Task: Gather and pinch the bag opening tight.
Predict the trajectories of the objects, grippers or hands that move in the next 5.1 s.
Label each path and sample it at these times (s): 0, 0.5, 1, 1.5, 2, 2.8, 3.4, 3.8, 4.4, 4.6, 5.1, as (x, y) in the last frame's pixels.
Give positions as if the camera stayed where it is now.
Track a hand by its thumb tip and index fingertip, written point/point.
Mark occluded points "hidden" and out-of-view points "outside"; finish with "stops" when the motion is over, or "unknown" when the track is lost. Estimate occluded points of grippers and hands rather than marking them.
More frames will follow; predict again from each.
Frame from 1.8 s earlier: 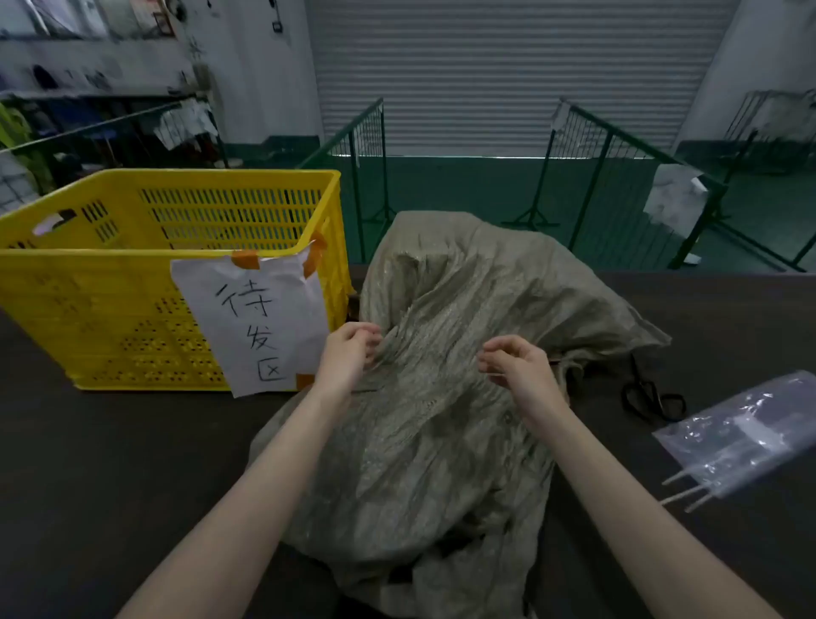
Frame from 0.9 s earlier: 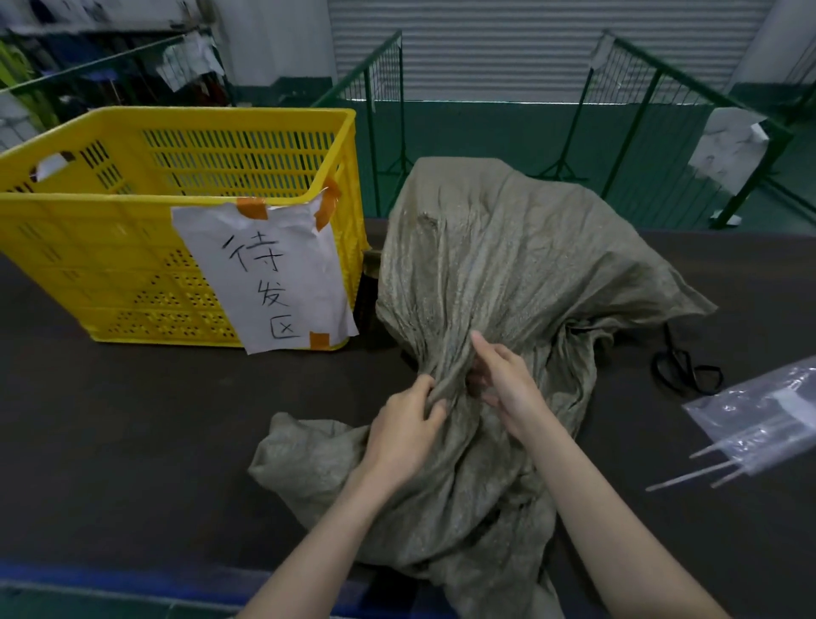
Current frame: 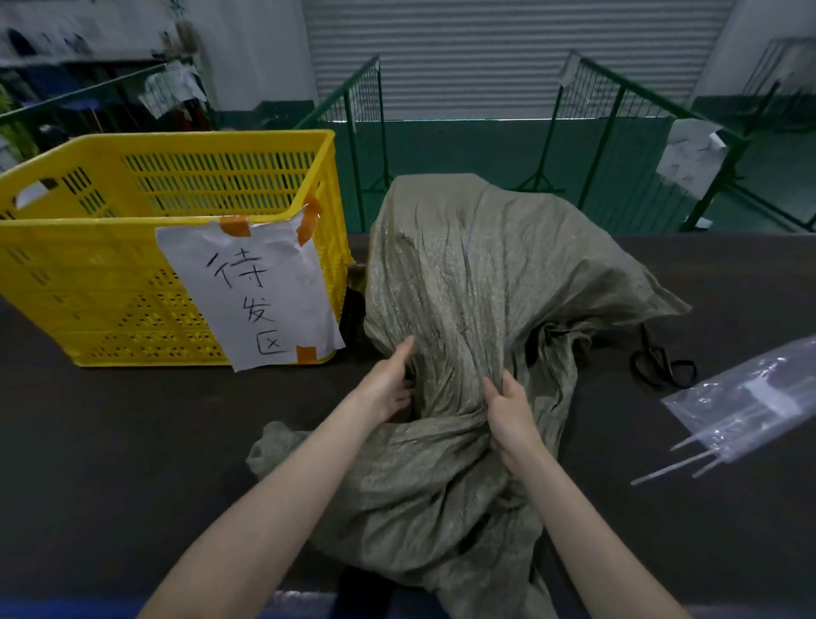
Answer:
gray-green woven sack: (462, 370) (460, 376) (471, 385) (470, 382) (466, 385) (475, 385) (467, 386) (472, 390) (474, 389) (473, 385) (479, 382)
left hand: (416, 337)/(406, 365) (411, 342)/(442, 372) (479, 387)/(470, 407) (464, 400)/(474, 392) (467, 378)/(465, 384) (487, 378)/(485, 397) (468, 394)/(465, 387) (483, 406)/(474, 402) (489, 405)/(486, 408) (489, 394)/(491, 402) (488, 403)/(496, 406)
right hand: (485, 376)/(496, 362) (490, 396)/(502, 383) (476, 440)/(471, 432) (467, 445)/(461, 442) (479, 404)/(502, 409) (480, 431)/(477, 409) (515, 419)/(531, 397) (503, 426)/(508, 428) (504, 414)/(490, 406) (484, 434)/(474, 431) (506, 435)/(525, 421)

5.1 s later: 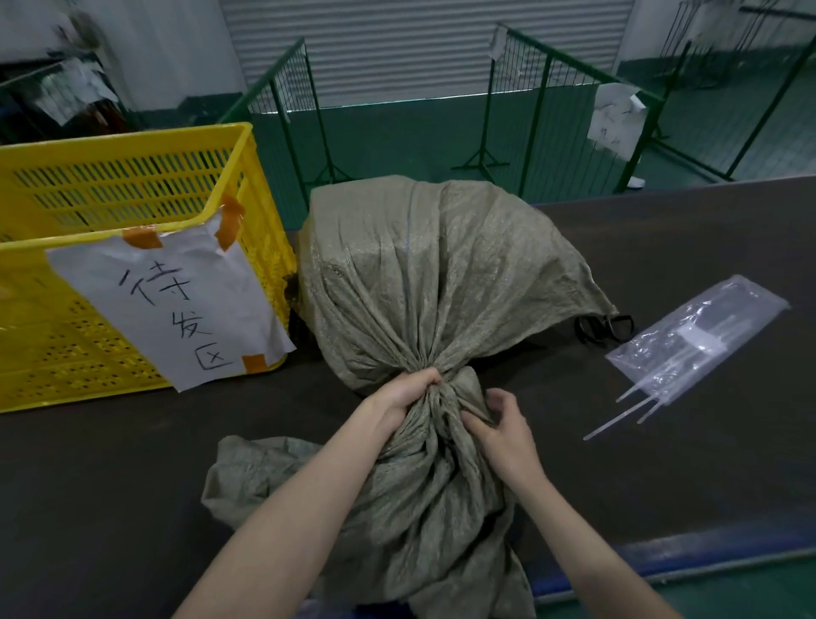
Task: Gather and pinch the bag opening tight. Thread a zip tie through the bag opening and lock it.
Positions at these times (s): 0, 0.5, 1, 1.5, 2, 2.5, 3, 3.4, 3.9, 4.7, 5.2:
gray-green woven sack: (427, 366) (431, 356) (421, 360) (428, 362) (430, 364) (427, 370) (435, 333) (410, 323) (398, 353) (395, 363) (401, 362)
white zip tie: (648, 401) (648, 401) (648, 401) (648, 401) (632, 434) (601, 429) (607, 408) (607, 408) (607, 408) (609, 406) (624, 405)
left hand: (441, 386)/(449, 387) (451, 351)/(456, 372) (437, 369)/(439, 370) (431, 372)/(434, 375) (434, 375)/(429, 376) (432, 377)/(428, 379) (408, 307)/(418, 317) (390, 289)/(393, 295) (402, 340)/(406, 338) (392, 351)/(386, 345) (393, 354)/(394, 349)
right hand: (460, 415)/(477, 398) (457, 413)/(462, 433) (463, 327)/(457, 340) (600, 397)/(599, 390) (612, 412)/(611, 419) (606, 420)/(587, 406) (475, 379)/(479, 353) (429, 401)/(427, 389) (440, 456)/(466, 443) (550, 418)/(543, 401) (565, 404)/(554, 392)

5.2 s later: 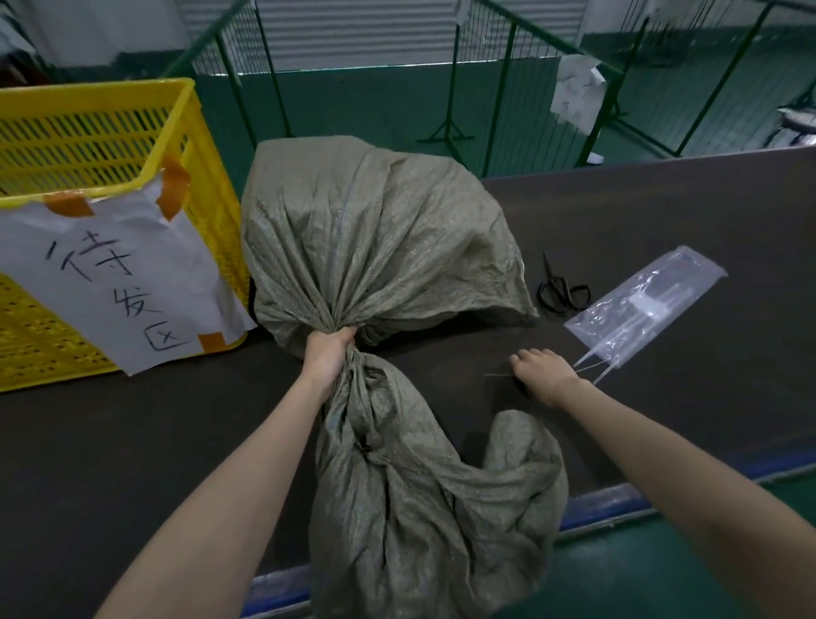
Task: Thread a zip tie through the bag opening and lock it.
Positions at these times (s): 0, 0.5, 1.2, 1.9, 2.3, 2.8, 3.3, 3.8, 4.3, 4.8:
gray-green woven sack: (363, 332) (362, 328) (352, 324) (342, 296) stops
white zip tie: (580, 369) (393, 335) (365, 345) (456, 330) (366, 332) (387, 251) (364, 220) (346, 213) (330, 222) (329, 227)
left hand: (358, 327)/(359, 322) (362, 331)/(364, 340) (360, 325)/(360, 332) (286, 364)/(300, 353) (219, 340)/(222, 337) (257, 247)/(259, 242) (314, 234)/(315, 229) (313, 228)/(326, 228) (315, 228)/(318, 225) (323, 224)/(330, 223)
right hand: (526, 371)/(516, 360) (413, 341)/(411, 351) (371, 343)/(387, 355) (370, 341)/(387, 346) (400, 326)/(408, 335) (379, 267)/(376, 269) (366, 237)/(358, 239) (358, 228)/(357, 233) (350, 234)/(348, 240) (342, 242)/(344, 249)

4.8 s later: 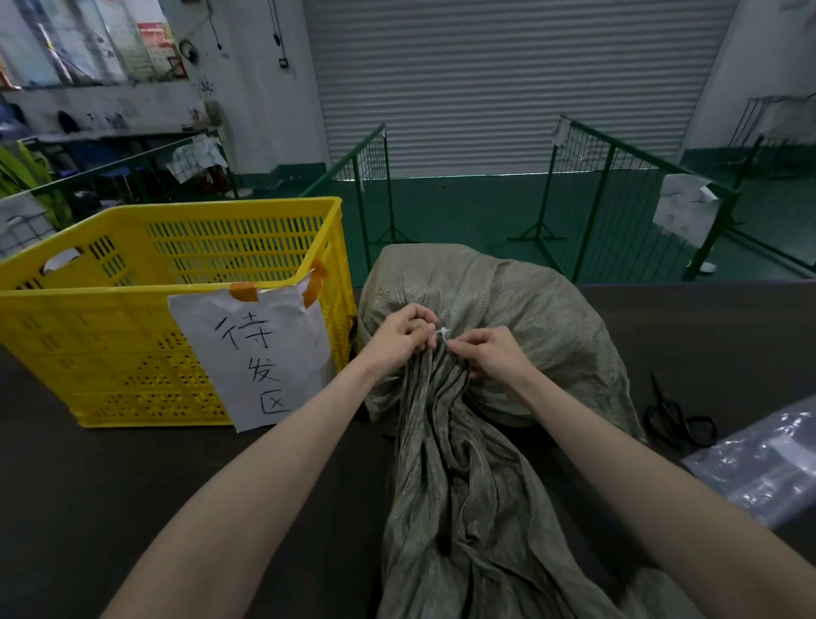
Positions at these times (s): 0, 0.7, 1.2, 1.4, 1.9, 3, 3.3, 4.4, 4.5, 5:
white zip tie: (444, 334) (450, 350) (447, 354) (448, 354) (443, 351) (439, 349) (448, 348) (452, 363) (455, 365) (459, 366)
left hand: (431, 325)/(438, 325) (438, 332)/(438, 335) (437, 337)/(436, 340) (439, 337)/(441, 338) (434, 340)/(436, 346) (425, 351)/(427, 355) (437, 351)/(438, 352) (429, 368)/(432, 369) (429, 370)/(430, 371) (428, 378)/(425, 376)
right hand: (446, 343)/(447, 350) (445, 337)/(444, 343) (443, 343)/(444, 345) (448, 341)/(452, 343) (463, 339)/(462, 343) (487, 331)/(487, 342) (454, 325)/(455, 357) (477, 336)/(476, 365) (483, 334)/(482, 363) (489, 338)/(489, 368)

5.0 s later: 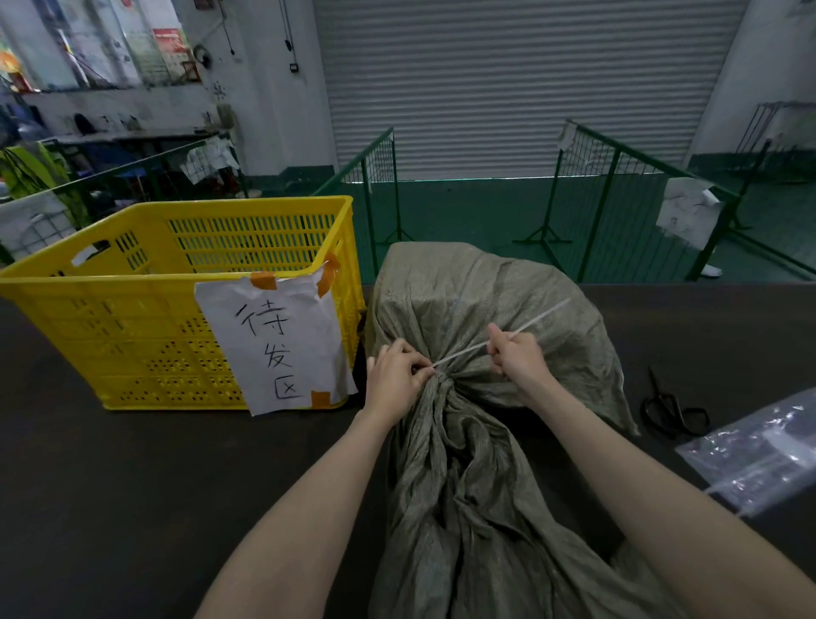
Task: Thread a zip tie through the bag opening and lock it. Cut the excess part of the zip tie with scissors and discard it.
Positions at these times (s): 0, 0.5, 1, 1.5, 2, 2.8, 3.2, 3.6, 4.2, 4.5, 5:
white zip tie: (462, 354) (447, 335) (458, 345) (460, 344) (455, 337) (407, 325) (402, 314) (410, 317) (415, 318) (414, 323) (440, 371)
black scissors: (668, 408) (668, 408) (671, 397) (666, 400) (656, 406) (524, 374) (490, 401) (476, 388) (476, 384) (484, 388) (623, 389)
left hand: (433, 364)/(430, 363) (429, 367)/(426, 369) (431, 369)/(427, 371) (431, 371)/(428, 373) (434, 368)/(431, 372) (424, 340)/(425, 349) (403, 306)/(399, 317) (410, 307)/(407, 318) (419, 310)/(414, 319) (407, 290)/(403, 305) (441, 337)/(438, 360)
right hand: (490, 327)/(489, 354) (548, 351)/(543, 362) (646, 407)/(655, 400) (661, 421)/(675, 411) (656, 418)/(667, 422) (515, 407)/(549, 395) (490, 423)/(520, 404) (485, 410)/(508, 399) (484, 398)/(503, 378) (492, 399)/(510, 381) (617, 395)/(630, 411)

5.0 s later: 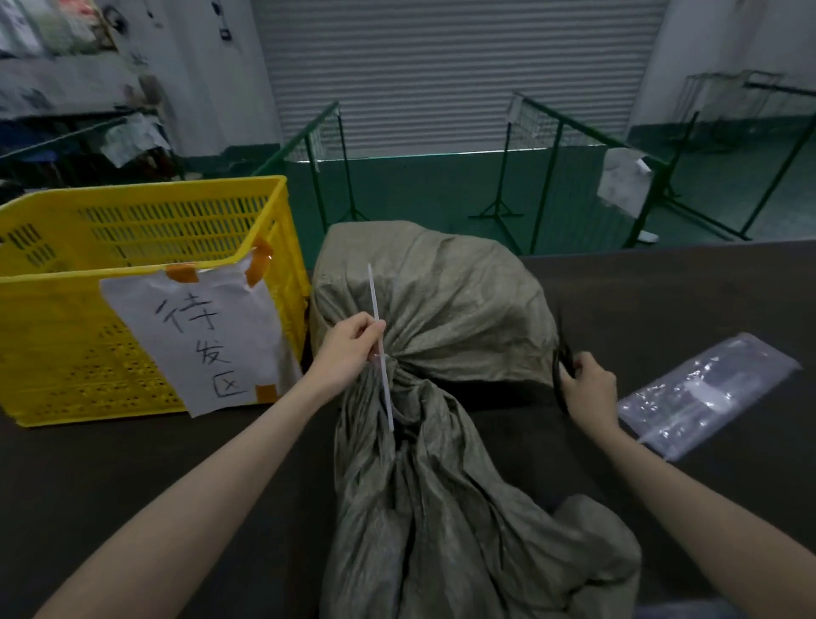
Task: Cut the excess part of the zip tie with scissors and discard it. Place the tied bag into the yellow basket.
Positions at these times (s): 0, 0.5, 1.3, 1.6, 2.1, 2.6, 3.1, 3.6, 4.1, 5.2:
black scissors: (562, 357) (585, 381) (596, 403) stops
white zip tie tail piece: (381, 348) (429, 366) (441, 347) (401, 390) outside outside outside hidden hidden hidden
left hand: (382, 320)/(379, 343) (432, 342)/(426, 366) (436, 327)/(438, 334) (390, 369)/(386, 377) outside outside outside outside outside (152, 605)/outside
right hand: (557, 364)/(569, 377) (602, 396)/(611, 385) (528, 378)/(521, 376) (436, 424)/(432, 434) outside outside outside outside outside (334, 602)/(321, 616)

